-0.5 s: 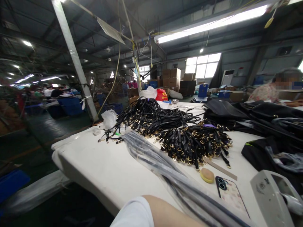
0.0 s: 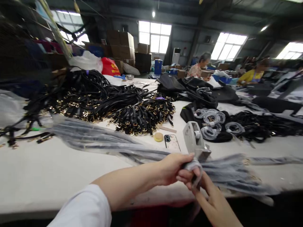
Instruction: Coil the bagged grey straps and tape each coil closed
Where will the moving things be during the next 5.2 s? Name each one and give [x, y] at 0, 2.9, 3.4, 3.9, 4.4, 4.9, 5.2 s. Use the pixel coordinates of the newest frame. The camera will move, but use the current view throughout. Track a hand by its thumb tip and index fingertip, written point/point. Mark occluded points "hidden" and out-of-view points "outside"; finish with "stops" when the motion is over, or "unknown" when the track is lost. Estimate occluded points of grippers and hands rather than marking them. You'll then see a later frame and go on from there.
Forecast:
grey strap in clear plastic sleeve: [194, 170] [183, 149] [192, 172] [200, 192] [212, 180] [195, 177] [200, 176]
left hand: [193, 153]/[198, 175] [177, 133]/[184, 152] unknown

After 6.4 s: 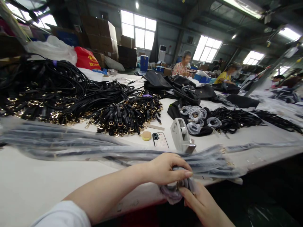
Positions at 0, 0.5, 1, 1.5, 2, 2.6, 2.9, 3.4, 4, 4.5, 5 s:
grey strap in clear plastic sleeve: [176, 185] [183, 186] [181, 184] [180, 183] [173, 165] [172, 161] [174, 166] [174, 168] [175, 177] [180, 181] [184, 182]
white tape strip: hidden hidden [195, 148] [194, 148] [213, 152] [195, 176] [195, 173] [178, 162] [187, 160] [191, 165] [193, 168]
left hand: [193, 177]/[194, 176] [189, 189]/[182, 183] [190, 187]/[182, 180] [190, 187]/[183, 179] [177, 141]/[176, 151] [175, 140]/[175, 147] [178, 144]/[179, 150] [179, 146]/[180, 152] [184, 151]/[183, 159] [191, 169]/[189, 170] [192, 171]/[191, 171]
right hand: [180, 186]/[182, 199] [198, 147]/[198, 148] [194, 148]/[195, 150] [196, 148]/[198, 151] [217, 156]/[218, 152] [212, 180]/[211, 179] [201, 177]/[201, 175] [182, 169]/[180, 166] [182, 165]/[183, 164] [195, 158]/[190, 159] [185, 168]/[181, 169]

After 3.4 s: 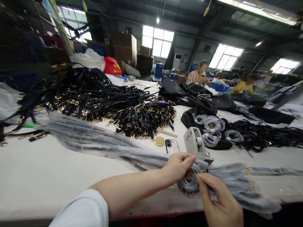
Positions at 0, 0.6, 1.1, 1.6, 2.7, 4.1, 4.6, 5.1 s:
grey strap in clear plastic sleeve: [189, 180] [192, 190] [197, 196] [202, 198] [197, 198] [190, 184] [189, 183] [192, 187]
white tape strip: [196, 175] [206, 174] [210, 180] [213, 184] [207, 181] [201, 185] [200, 180] [202, 183]
left hand: [197, 157]/[197, 163] [203, 163]/[200, 172] [211, 185]/[208, 185] [213, 188]/[211, 187] [205, 180]/[200, 185] [208, 176]/[205, 176] [204, 176]/[203, 174] [204, 178]/[205, 177]
right hand: [201, 182]/[198, 179] [201, 178]/[202, 178] [214, 173]/[208, 173] [202, 182]/[197, 183] [208, 176]/[203, 177] [206, 194]/[210, 172] [207, 149]/[204, 155] [212, 165]/[210, 168]

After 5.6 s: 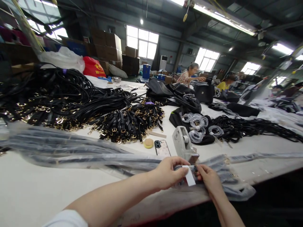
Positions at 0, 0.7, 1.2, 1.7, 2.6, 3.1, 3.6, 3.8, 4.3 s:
grey strap in clear plastic sleeve: [185, 177] [183, 170] [187, 170] [194, 179] [192, 182] [192, 186] [205, 148] [209, 137] [197, 125]
white tape strip: [189, 175] [185, 165] [188, 165] [195, 183] [192, 180] [189, 180] hidden hidden hidden
left hand: [189, 171]/[189, 167] [184, 163]/[186, 158] [191, 168]/[194, 162] [199, 189]/[207, 181] [192, 181]/[194, 166] [189, 183]/[196, 173] [189, 175]/[193, 164] [178, 150]/[177, 143] [169, 192]/[170, 184]
right hand: [196, 164]/[196, 168] [187, 172]/[186, 184] [187, 172]/[183, 178] [187, 177]/[189, 184] [192, 183]/[192, 165] [191, 185]/[183, 175] unknown

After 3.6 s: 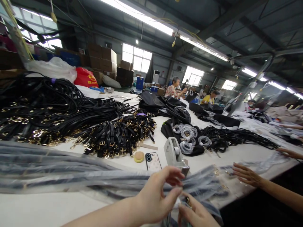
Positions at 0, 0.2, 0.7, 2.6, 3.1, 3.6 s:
grey strap in clear plastic sleeve: [194, 159] [197, 148] [186, 136] stops
left hand: [179, 190]/[182, 177] [168, 163]/[167, 156] [160, 212]/[161, 203] [181, 198]/[181, 188] [180, 202]/outside outside

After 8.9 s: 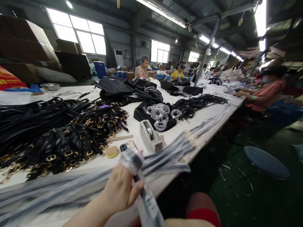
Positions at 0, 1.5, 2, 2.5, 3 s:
grey strap in clear plastic sleeve: [135, 169] hidden hidden [162, 197] [149, 197]

